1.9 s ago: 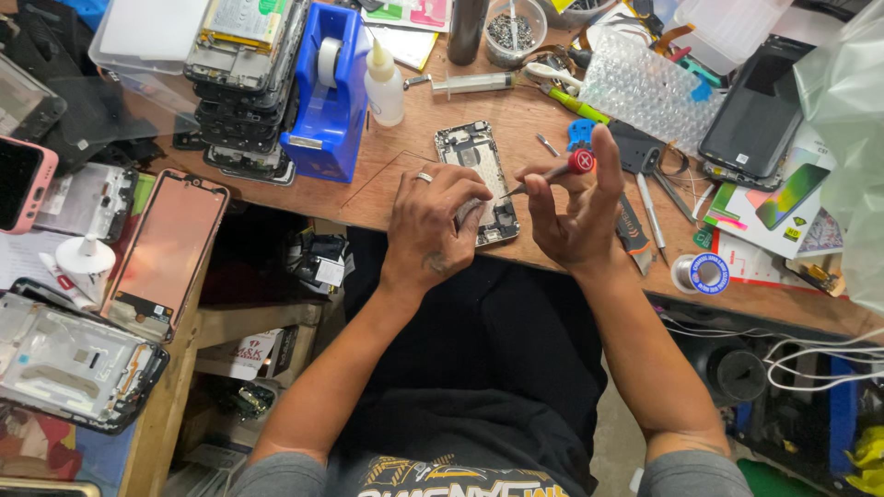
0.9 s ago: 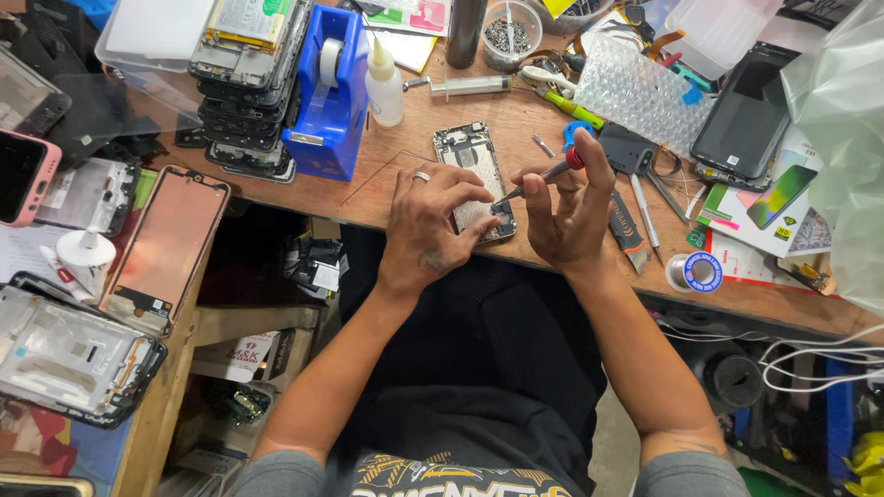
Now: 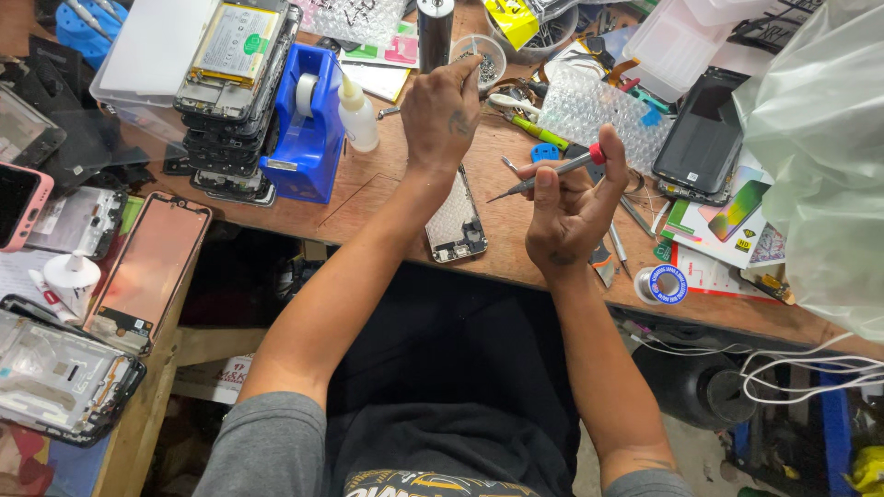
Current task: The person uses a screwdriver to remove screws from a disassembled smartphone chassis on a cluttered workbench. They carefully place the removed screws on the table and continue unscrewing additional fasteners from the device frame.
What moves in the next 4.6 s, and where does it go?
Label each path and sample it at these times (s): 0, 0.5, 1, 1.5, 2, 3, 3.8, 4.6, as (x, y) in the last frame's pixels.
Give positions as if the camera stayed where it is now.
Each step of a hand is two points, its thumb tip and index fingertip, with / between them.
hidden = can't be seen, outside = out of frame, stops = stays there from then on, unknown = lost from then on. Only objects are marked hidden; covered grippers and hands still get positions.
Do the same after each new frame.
red-capped precision screwdriver: (558, 170) (529, 182) (493, 209) (485, 209) (470, 213) (474, 204) (468, 219) (475, 209)
left hand: (476, 67)/(479, 57) (451, 192)/(459, 177) (440, 205)/(453, 193) (437, 204)/(450, 191) (438, 205)/(451, 191) (439, 203)/(452, 190) (438, 205)/(451, 191) (430, 210)/(451, 189)
right hand: (545, 172)/(604, 135) (508, 188)/(569, 144) (476, 215)/(508, 182) (469, 214)/(496, 184) (458, 220)/(474, 188) (460, 221)/(479, 175) (467, 230)/(476, 192) (465, 230)/(491, 182)

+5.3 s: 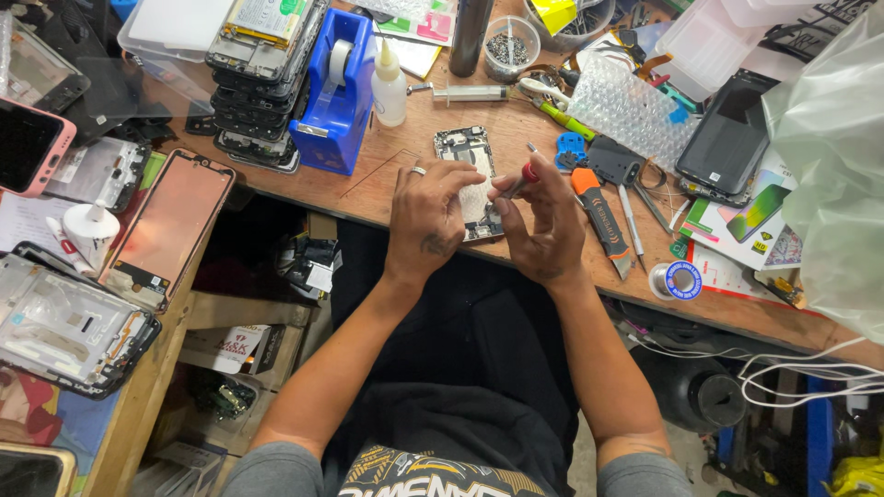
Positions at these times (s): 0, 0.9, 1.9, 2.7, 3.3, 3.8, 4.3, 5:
red-capped precision screwdriver: (515, 186) (514, 188) (546, 201) (535, 204) (538, 201) (534, 204) (539, 205) (543, 201)
left hand: (455, 196)/(480, 180) (455, 195)/(479, 181) (450, 198)/(479, 182) (455, 197)/(479, 191) (457, 196)/(481, 192) (459, 203)/(488, 198) (481, 211)/(494, 202) (466, 213)/(486, 213)
right hand: (500, 201)/(534, 156) (496, 203)/(530, 159) (531, 207)/(576, 169) (509, 215)/(545, 182) (516, 212)/(549, 169) (537, 213)/(554, 176) (519, 212)/(550, 176) (522, 212)/(555, 177)

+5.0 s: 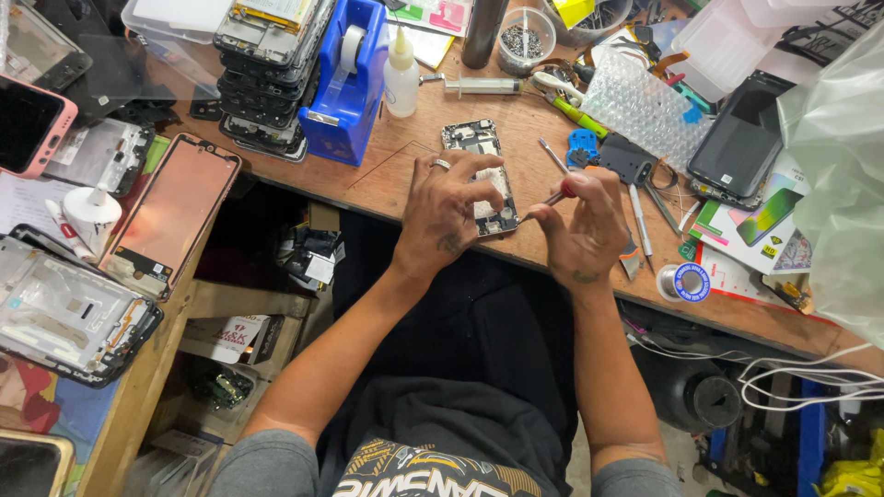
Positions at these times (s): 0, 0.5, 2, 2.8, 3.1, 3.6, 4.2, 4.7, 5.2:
red-capped precision screwdriver: (554, 199) (555, 195) (527, 177) (528, 206) (525, 199) (530, 191) (538, 175) (560, 165) (560, 162)
small black phone speaker module: (506, 210) (506, 210) (506, 210) (506, 210) (506, 210) (506, 211) (511, 207) (524, 174) (534, 157)
left hand: (474, 208)/(494, 209) (486, 210)/(511, 203) (482, 213)/(488, 197) (482, 211)/(488, 194) (486, 209)/(488, 195) (488, 210)/(491, 196) (500, 206)/(492, 196) (487, 187)/(484, 181) (481, 184)/(480, 179)
right hand: (532, 209)/(567, 174) (549, 200)/(583, 158) (513, 201)/(530, 172) (512, 245)/(514, 201) (516, 236)/(518, 200) (515, 210)/(520, 198) (519, 194)/(523, 183) (535, 171)/(544, 158) (550, 156)/(554, 152)

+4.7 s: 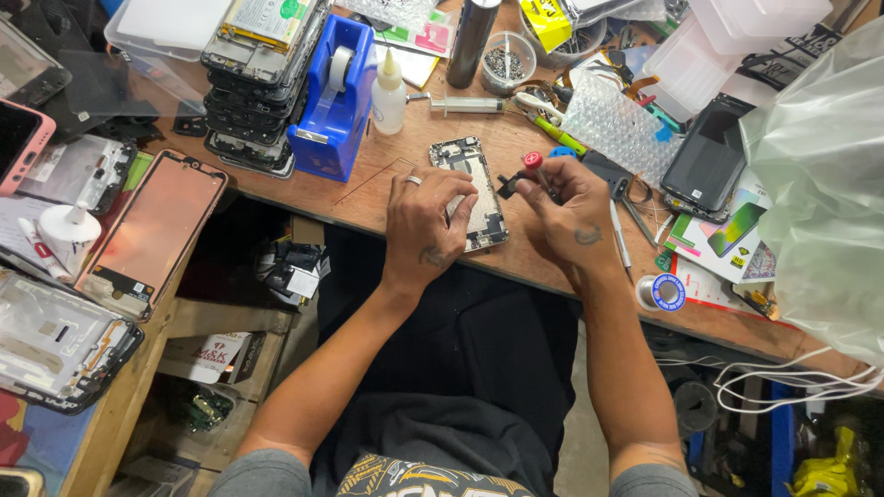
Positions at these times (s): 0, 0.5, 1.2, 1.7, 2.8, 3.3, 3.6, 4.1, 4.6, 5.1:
red-capped precision screwdriver: (543, 178) (543, 175) (525, 183) (562, 161) (512, 233) (515, 231) (544, 202) (550, 210) (530, 216) (526, 215)
small black phone speaker module: (510, 186) (520, 170) (486, 186) (449, 191) (387, 175) stops
left hand: (474, 198)/(471, 193) (468, 196)/(468, 191) (479, 202)/(474, 173) (432, 190)/(427, 174) (439, 235)/(441, 226) (439, 232)/(431, 235) (446, 225)/(436, 224) (479, 255)/(470, 225) (475, 251)/(463, 231) (475, 251)/(462, 233)
right hand: (519, 184)/(527, 171) (534, 169)/(537, 165) (501, 188)/(507, 177) (545, 164)/(541, 167) (517, 243)/(508, 230) (516, 245)/(525, 235) (530, 206)/(536, 207) (525, 217)/(569, 176) (508, 219)/(541, 187) (502, 219)/(534, 188)

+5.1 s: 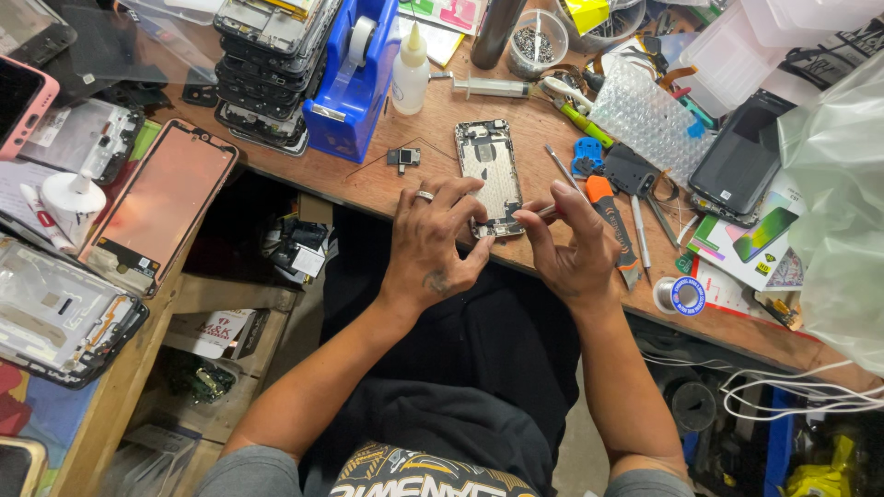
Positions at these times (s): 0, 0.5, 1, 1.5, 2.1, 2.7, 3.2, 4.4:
red-capped precision screwdriver: (547, 211) (531, 203) (538, 208) (542, 210) (542, 201) (552, 200) (563, 198) (599, 185)
left hand: (488, 245)/(477, 225) (488, 243)/(478, 226) (488, 243)/(480, 224) (506, 243)/(502, 220) (507, 242)/(501, 219) (505, 243)/(500, 215) (500, 221)/(496, 217) (533, 73)/(547, 50)
right hand: (521, 213)/(559, 183) (520, 217)/(535, 176) (525, 226)/(554, 178) (530, 218)/(554, 188) (540, 216)/(567, 174) (538, 206)/(585, 167) (552, 205)/(612, 165) (586, 191)/(655, 158)

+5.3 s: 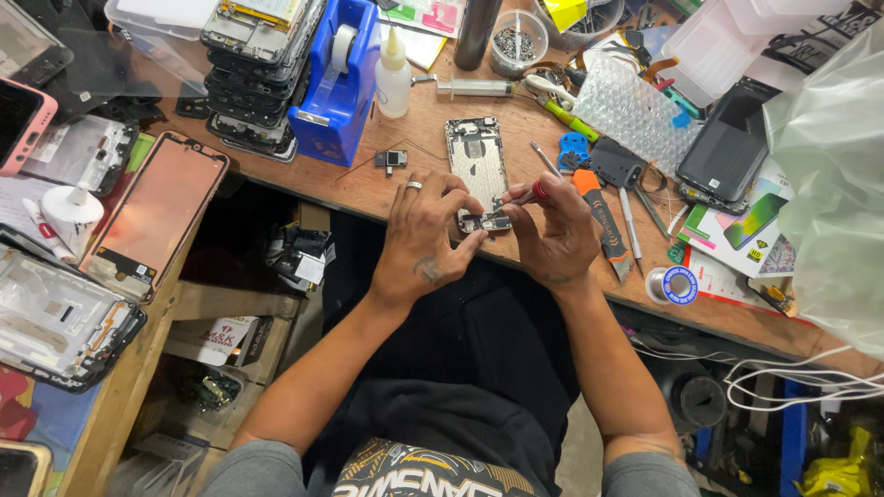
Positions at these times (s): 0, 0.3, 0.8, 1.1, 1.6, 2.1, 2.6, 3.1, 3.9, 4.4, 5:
red-capped precision screwdriver: (522, 199) (522, 199) (509, 202) (501, 210) (505, 200) (507, 201) (512, 201) (511, 200) (534, 194) (575, 183) (570, 183)
open silver smartphone chassis: (478, 175) (479, 175) (477, 176) (478, 174) (479, 175) (478, 175) (478, 176) (478, 175) (479, 176) (497, 179) (497, 179)
left hand: (483, 238)/(476, 215) (482, 237)/(474, 214) (481, 238)/(474, 215) (483, 235)/(473, 214) (482, 237)/(474, 215) (481, 237)/(474, 214) (482, 236)/(475, 215) (481, 237)/(474, 216) (484, 235)/(477, 212) (498, 153)/(493, 152) (518, 56)/(530, 38)
right hand: (508, 213)/(544, 180) (508, 212)/(544, 180) (495, 211)/(525, 177) (486, 227)/(515, 192) (506, 211)/(513, 176) (505, 222)/(522, 177) (494, 215)/(523, 177) (501, 214)/(528, 173) (525, 206)/(572, 164) (560, 194)/(624, 162) (559, 191)/(620, 156)

